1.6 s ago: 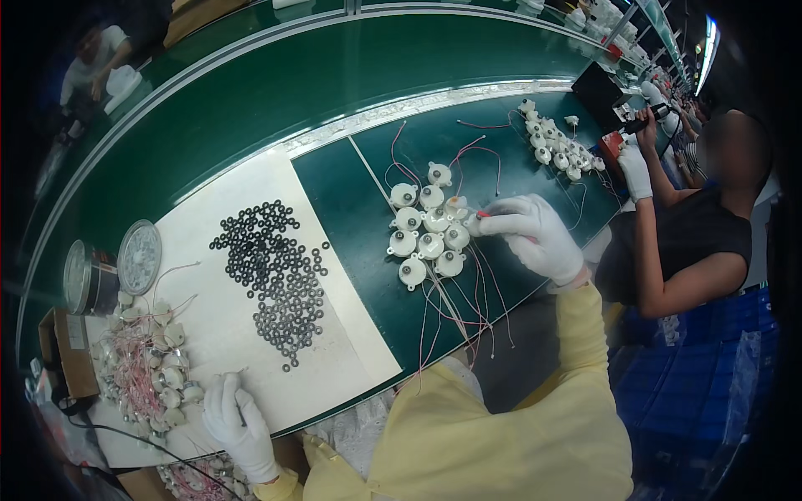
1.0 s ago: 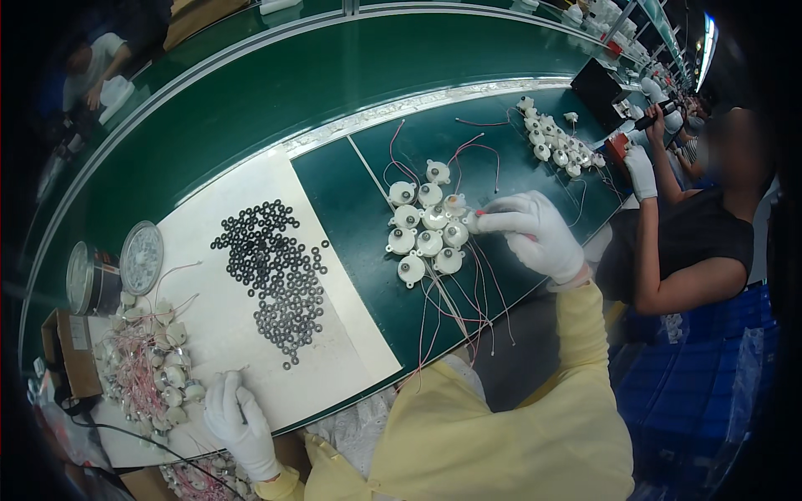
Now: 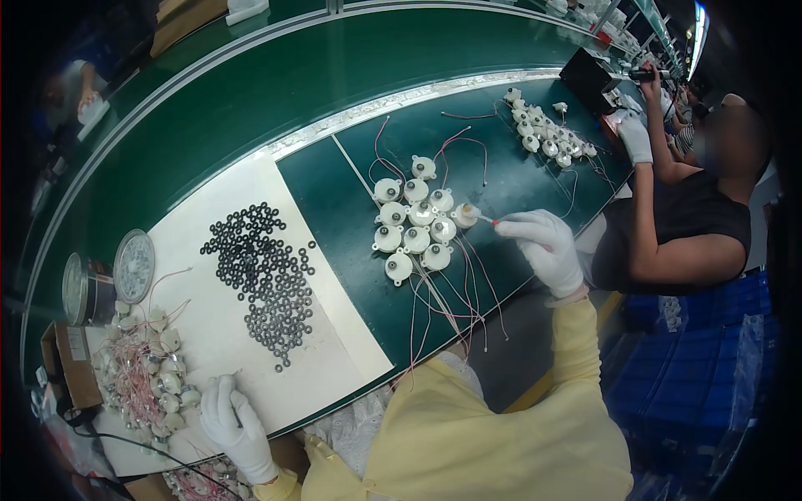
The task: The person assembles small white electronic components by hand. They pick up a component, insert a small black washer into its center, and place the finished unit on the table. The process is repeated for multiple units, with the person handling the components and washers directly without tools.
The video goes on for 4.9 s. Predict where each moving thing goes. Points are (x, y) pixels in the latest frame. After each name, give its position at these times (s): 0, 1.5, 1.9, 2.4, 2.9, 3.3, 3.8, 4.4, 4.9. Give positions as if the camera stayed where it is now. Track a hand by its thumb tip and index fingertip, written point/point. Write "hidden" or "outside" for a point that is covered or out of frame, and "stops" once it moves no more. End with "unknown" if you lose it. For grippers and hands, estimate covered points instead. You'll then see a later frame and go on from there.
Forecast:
small red-handled brush: (494, 222) (469, 230) (471, 227) (467, 234) (479, 242) (455, 236) (449, 243) (453, 244) (422, 268)
right hand: (523, 242)/(501, 227) (500, 249)/(478, 237) (510, 245)/(478, 236) (510, 250)/(475, 244) (518, 261)/(487, 253) (497, 255)/(462, 249) (494, 260)/(457, 253) (497, 258)/(461, 253) (473, 283)/(432, 284)

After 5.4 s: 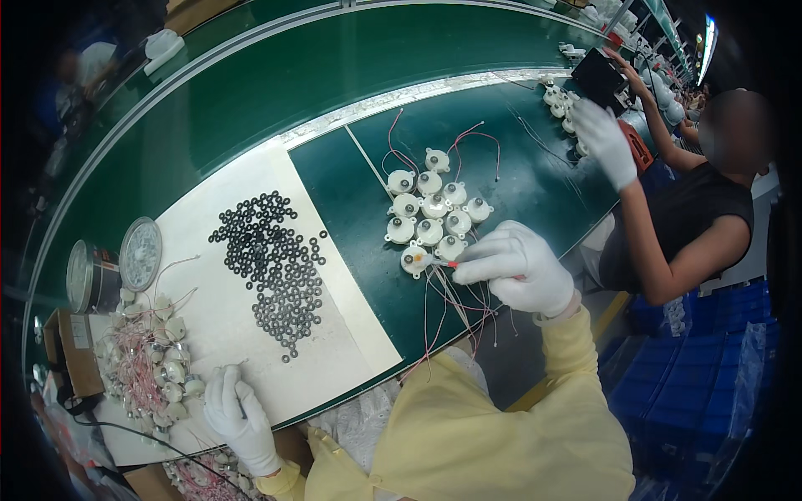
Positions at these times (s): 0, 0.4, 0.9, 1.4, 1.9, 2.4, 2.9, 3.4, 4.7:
small red-handled brush: (452, 264) (487, 247) (491, 253) (494, 250) (317, 376) (356, 356) (348, 359) (82, 237) (118, 278)
right hand: (497, 275)/(465, 277) (525, 266)/(494, 259) (528, 271)/(500, 263) (532, 271)/(507, 260) (361, 400)/(326, 393) (350, 367)/(339, 338) (345, 415)/(333, 437) (353, 369)/(329, 356) (363, 344)/(354, 305)

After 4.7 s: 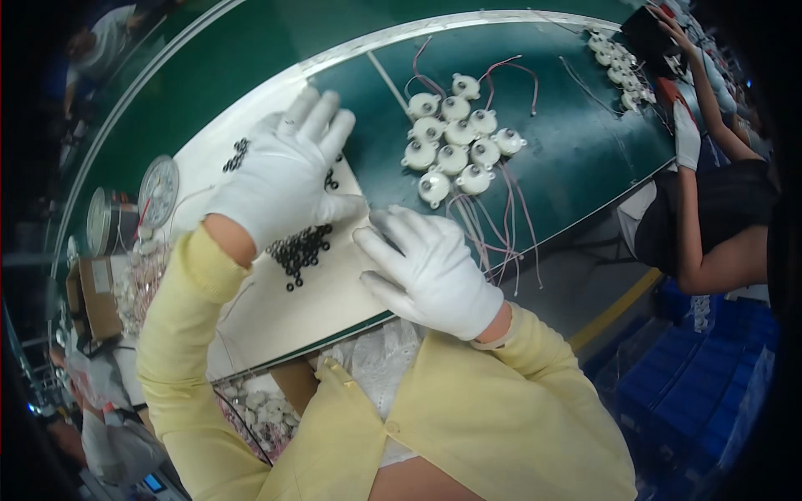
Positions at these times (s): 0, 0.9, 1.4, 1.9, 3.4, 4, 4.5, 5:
bunch of white components with washers: (459, 138) (577, 86) (615, 78) stops
left hand: (349, 201)/(341, 112) (546, 107)/(529, 56) (427, 344)/(410, 264) (216, 341)/(175, 333) (139, 279)/(136, 264) (166, 281)/(145, 260) (224, 271)/(200, 256) (224, 258)/(199, 245)
right hand: (373, 277)/(365, 234) (566, 138)/(565, 125) (449, 233)/(445, 175) (212, 257)/(198, 232) (146, 277)/(154, 256) (196, 232)/(212, 216) (202, 216)/(211, 197) (117, 206)/(133, 185)

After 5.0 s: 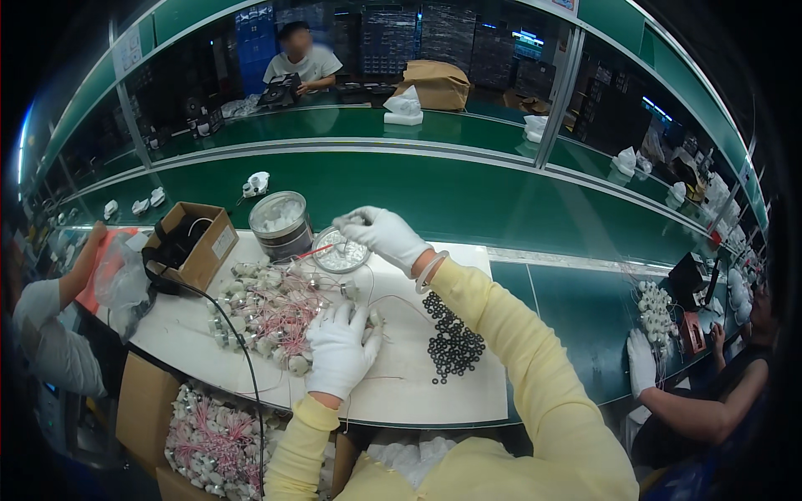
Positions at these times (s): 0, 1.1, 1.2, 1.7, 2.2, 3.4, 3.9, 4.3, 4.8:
white wired motor component: (350, 225) (542, 334) (539, 327) (524, 332) (524, 333) (506, 321) (512, 339) (513, 342) (541, 326)
white wired motor component: hidden hidden hidden hidden (343, 346) (377, 396) (420, 413) (422, 404) (417, 406)
left hand: (375, 332)/(363, 309) (389, 343)/(385, 322) (394, 350)/(391, 329) (386, 361)/(382, 337) (360, 343)/(330, 326) (400, 394)/(359, 367) (425, 417)/(414, 390) (429, 409)/(414, 386) (429, 409)/(414, 387)
right hand: (334, 227)/(342, 225) (530, 336)/(541, 330) (531, 332)/(540, 326) (517, 338)/(524, 327) (520, 334)/(520, 326) (501, 313)/(506, 318) (512, 345)/(515, 333) (509, 342)/(516, 334) (545, 311)/(547, 304)

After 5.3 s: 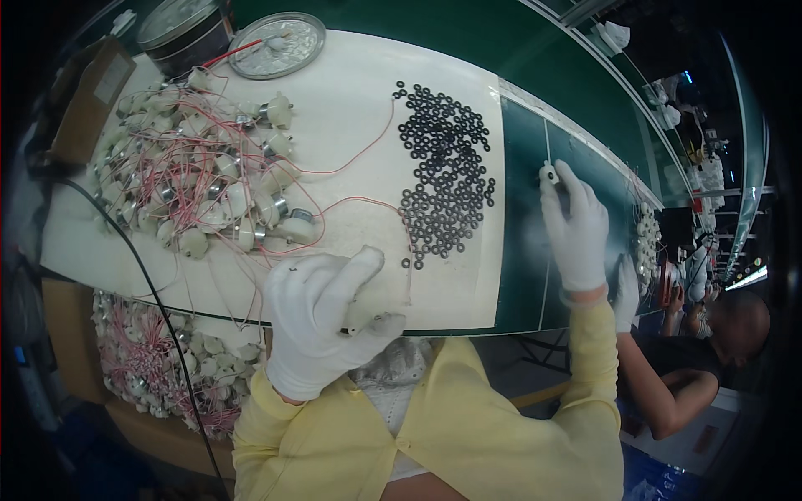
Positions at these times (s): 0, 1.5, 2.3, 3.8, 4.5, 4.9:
white wired motor component: (372, 304) (490, 250) (484, 266) (556, 202) stops
white wired motor component: hidden (304, 292) (314, 301) (504, 286) (499, 259) (472, 257)
left hand: (398, 313)/(370, 250) (333, 276)/(306, 239) (330, 286)/(325, 259) (294, 229)/(278, 185) (255, 234)/(248, 205) (264, 229)/(258, 186)
right hand: (537, 195)/(549, 165) (483, 262)/(483, 238) (487, 270)/(477, 255) (495, 284)/(486, 279) (495, 252)/(490, 248) (472, 253)/(465, 247)

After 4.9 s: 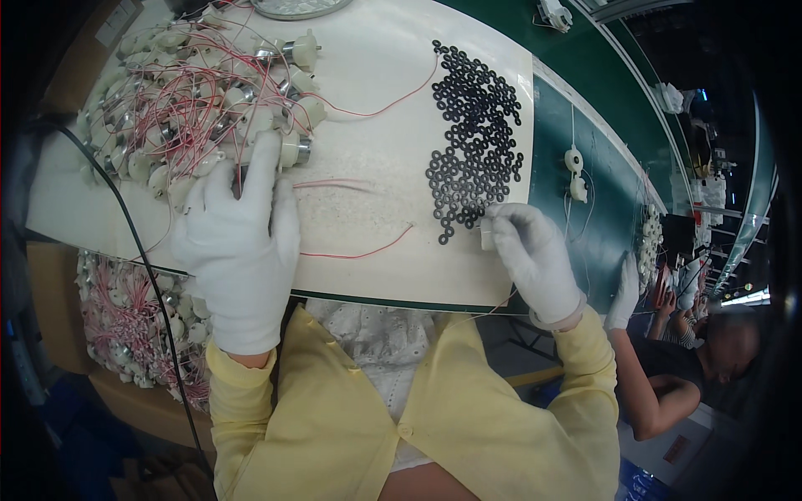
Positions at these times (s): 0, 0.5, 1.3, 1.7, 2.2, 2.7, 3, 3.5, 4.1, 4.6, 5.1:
white wired motor component: (493, 232) (482, 238) (519, 243) (518, 244) (551, 238) (551, 238) (551, 238) (551, 238) (551, 238) hidden hidden
white wired motor component: hidden hidden hidden (300, 207) (309, 254) (439, 259) (506, 260) (543, 229) (583, 230) (571, 207) (562, 199)
left hand: (272, 180)/(272, 131) (268, 169)/(261, 146) (306, 195)/(305, 167) (312, 214)/(286, 150) (331, 280)/(262, 197) (439, 261)/(444, 198) (413, 266)/(418, 206) (323, 219)/(326, 171) (339, 227)/(344, 180) stops
right hand: (494, 227)/(486, 220) (469, 239)/(482, 222) (557, 223)/(565, 203) (506, 255)/(522, 228) (627, 233)/(639, 209) (424, 293)/(419, 223) (505, 256)/(496, 238) (533, 227)/(551, 209) (593, 206)/(567, 208) (571, 208)/(571, 184) (570, 194)/(563, 184)

